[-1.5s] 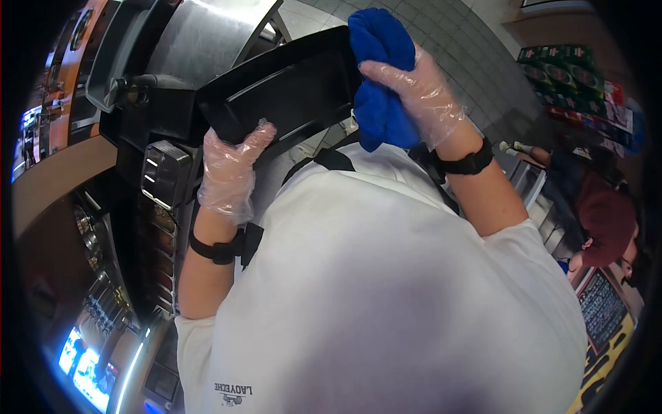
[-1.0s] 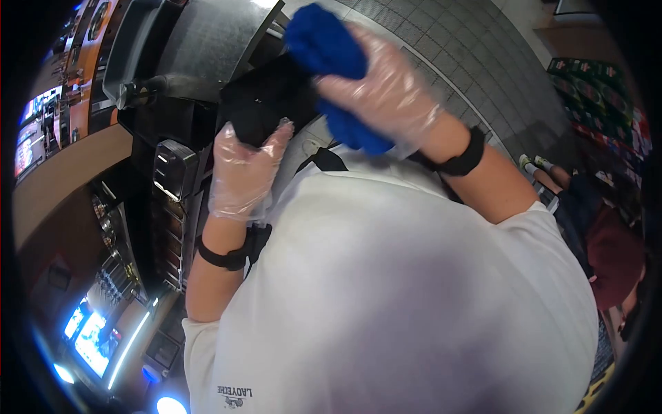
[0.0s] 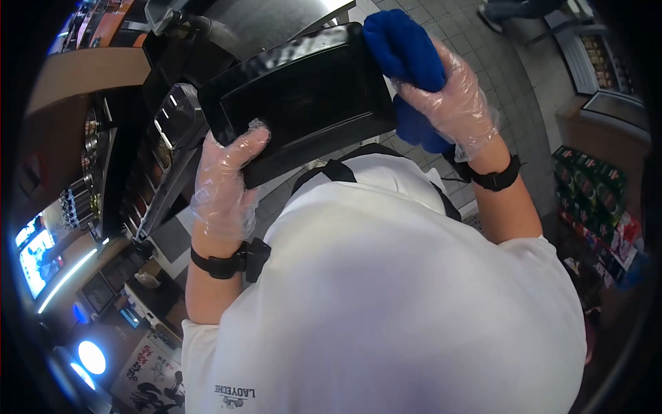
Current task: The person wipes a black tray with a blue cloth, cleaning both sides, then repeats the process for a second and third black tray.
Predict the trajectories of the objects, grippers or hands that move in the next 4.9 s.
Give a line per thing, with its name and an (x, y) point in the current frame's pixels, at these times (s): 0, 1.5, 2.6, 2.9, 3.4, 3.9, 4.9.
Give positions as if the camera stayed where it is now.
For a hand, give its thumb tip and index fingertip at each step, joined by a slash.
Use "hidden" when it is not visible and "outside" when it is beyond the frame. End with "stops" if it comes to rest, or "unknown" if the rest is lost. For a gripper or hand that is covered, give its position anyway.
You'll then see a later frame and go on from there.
black rectangular tray: (298, 99) (222, 105) (183, 117) (155, 148) (137, 186) (152, 170) (175, 106)
blue cloth: (409, 70) (241, 145) (235, 78) (203, 101) (143, 140) (169, 200) (160, 37)
left hand: (266, 133)/(249, 100) (201, 123)/(207, 116) (207, 154)/(197, 135) (177, 177)/(169, 162) (130, 215)/(129, 184) (136, 167)/(142, 155) (172, 102)/(175, 92)
right hand: (397, 82)/(402, 40) (244, 168)/(232, 121) (204, 91)/(221, 49) (180, 117)/(188, 74) (139, 156)/(119, 111) (181, 214)/(160, 184) (165, 53)/(147, 25)

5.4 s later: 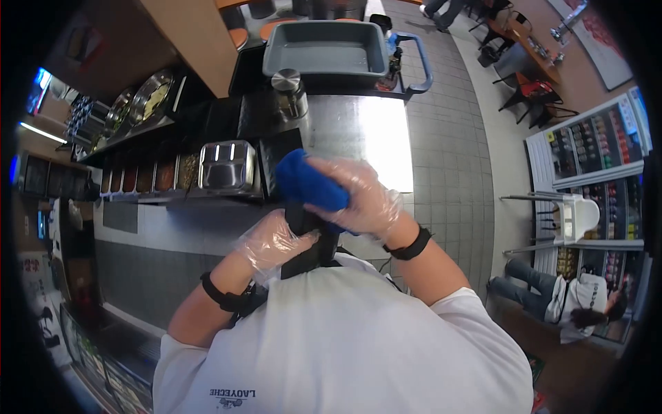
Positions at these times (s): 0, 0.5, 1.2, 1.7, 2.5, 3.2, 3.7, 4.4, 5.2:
black rectangular tray: (310, 233) (306, 222) (283, 197) (217, 205) (131, 231) (168, 251) (236, 270) (310, 300) (265, 282)
blue cloth: (310, 184) (357, 193) (349, 196) (263, 197) (151, 249) (172, 253) (251, 258) (343, 248) (298, 255)
left hand: (317, 234)/(321, 223) (302, 213)/(300, 198) (293, 221)/(290, 190) (217, 225)/(215, 205) (134, 240)/(138, 230) (168, 257)/(170, 248) (228, 264)/(226, 244) (293, 290)/(291, 269) (245, 266)/(252, 256)
right hand: (312, 206)/(306, 165) (344, 210)/(354, 171) (324, 215)/(340, 165) (250, 217)/(256, 171) (164, 262)/(142, 244) (184, 261)/(162, 236) (262, 271)/(247, 243) (336, 268)/(328, 234) (290, 272)/(290, 232)

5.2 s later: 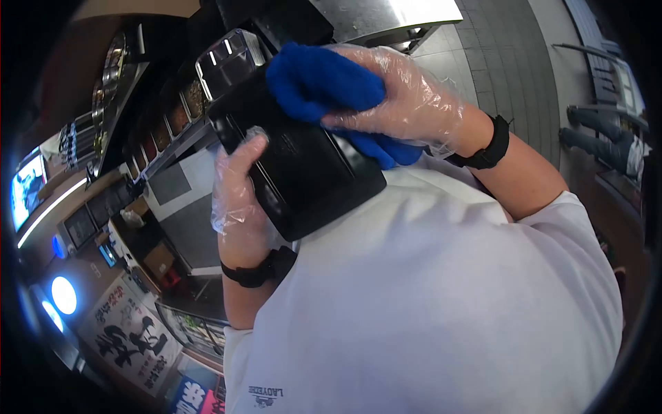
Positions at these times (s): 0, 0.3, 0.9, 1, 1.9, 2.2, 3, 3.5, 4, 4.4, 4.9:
black rectangular tray: (298, 155) (273, 125) (289, 164) (291, 158) (320, 137) (336, 140) (346, 101) (356, 144) (280, 156) (261, 158) (260, 169)
blue cloth: (331, 91) (334, 135) (355, 156) (350, 154) (405, 130) (411, 136) (468, 154) (427, 165) (302, 108) (275, 136) (244, 202)
left hand: (259, 143)/(268, 126) (244, 113)/(248, 96) (282, 160)/(291, 121) (278, 145)/(283, 112) (290, 113)/(273, 95) (325, 125)/(279, 92) (327, 124)/(312, 100) (334, 159)/(327, 127) (259, 166)/(262, 142) (240, 158)/(243, 142) (256, 163)/(267, 141)
right hand: (327, 122)/(305, 62) (333, 170)/(310, 108) (334, 160)/(360, 103) (323, 171)/(342, 121) (379, 142)/(386, 92) (388, 150)/(379, 94) (460, 127)/(429, 127) (444, 141)/(460, 27) (303, 126)/(270, 79) (284, 152)/(261, 112) (223, 192)/(247, 136)

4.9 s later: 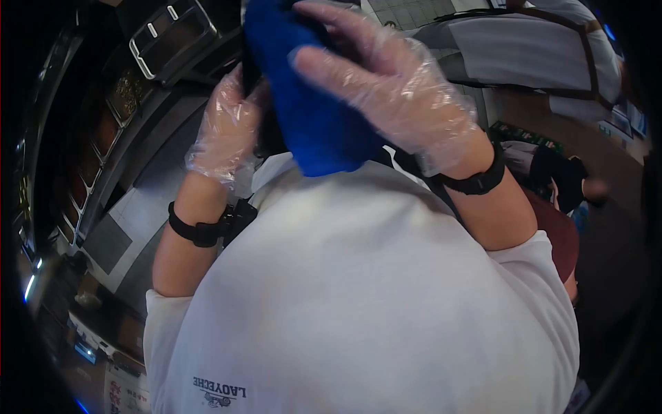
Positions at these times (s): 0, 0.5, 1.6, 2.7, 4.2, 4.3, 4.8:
black rectangular tray: (271, 98) (374, 34) (439, 75) (322, 59) (436, 11) (436, 5) (455, 15)
blue cloth: (308, 98) (339, 71) (428, 61) (228, 108) (475, 19) (490, 32) (524, 5)
left hand: (272, 84)/(276, 62) (296, 46)/(273, 25) (403, 69)/(430, 26) (207, 82)/(235, 56) outside outside outside
right hand: (298, 63)/(306, 12) (366, 49)/(369, 57) (446, 54)/(430, 31) (350, 38)/(332, 12) (488, 4)/outside (506, 9)/outside (529, 5)/outside

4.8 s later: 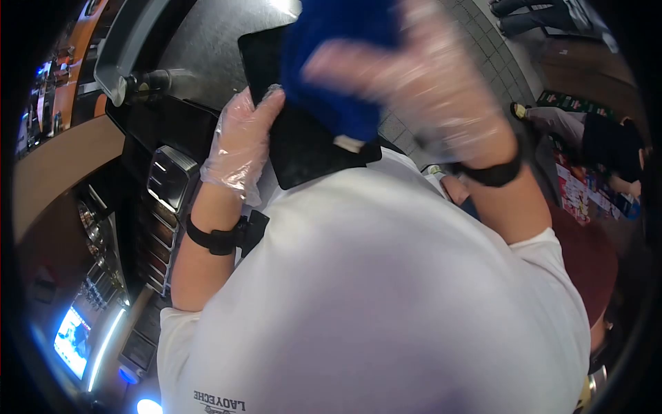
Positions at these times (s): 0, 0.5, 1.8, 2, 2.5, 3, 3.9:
black rectangular tray: (308, 119) (267, 146) (183, 272) (179, 268) (195, 261) (266, 248) (298, 210)
blue cloth: (339, 57) (241, 93) (167, 254) (183, 270) (217, 268) (320, 246) (353, 186)
left hand: (281, 90)/(286, 81) (234, 139)/(241, 129) (175, 279)/(164, 267) (162, 266)/(158, 258) (166, 254)/(162, 239) (233, 240)/(222, 217) (287, 241)/(284, 219)
right hand: (327, 65)/outside (286, 113)/(237, 65) (171, 266)/(168, 243) (187, 284)/(181, 260) (202, 276)/(201, 252) (281, 236)/(288, 203) (305, 184)/(304, 168)

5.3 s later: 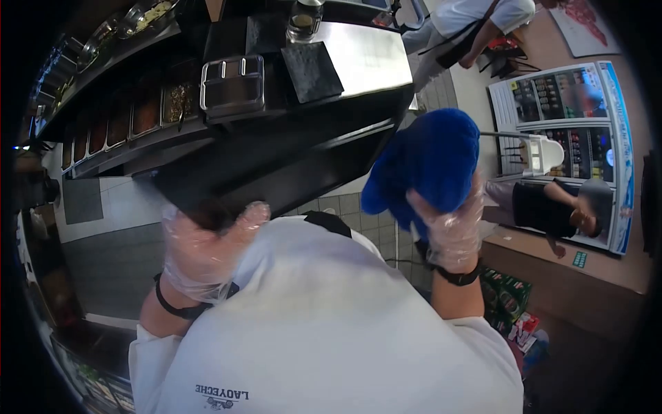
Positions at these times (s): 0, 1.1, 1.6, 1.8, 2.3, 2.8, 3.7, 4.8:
black rectangular tray: (279, 155) (207, 161) (245, 120) (290, 84) (341, 30) (357, 18) (338, 13) (377, 41)
blue cloth: (426, 166) (253, 152) (301, 101) (384, 75) (410, 91) (424, 38) (400, 28) (417, 57)
left hand: (264, 207)/(244, 171) (225, 184)/(224, 152) (252, 141)/(244, 120) (264, 104)/(258, 87) (293, 22)/(295, 20) (331, 1)/(324, 6) (330, 11)/(312, 17) (384, 84)/(374, 51)
right hand: (411, 193)/(435, 129) (295, 183)/(238, 137) (322, 122)/(294, 76) (389, 92)/(387, 45) (417, 112)/(413, 73) (431, 55)/(432, 18) (403, 43)/(404, 12) (411, 41)/(394, 37)

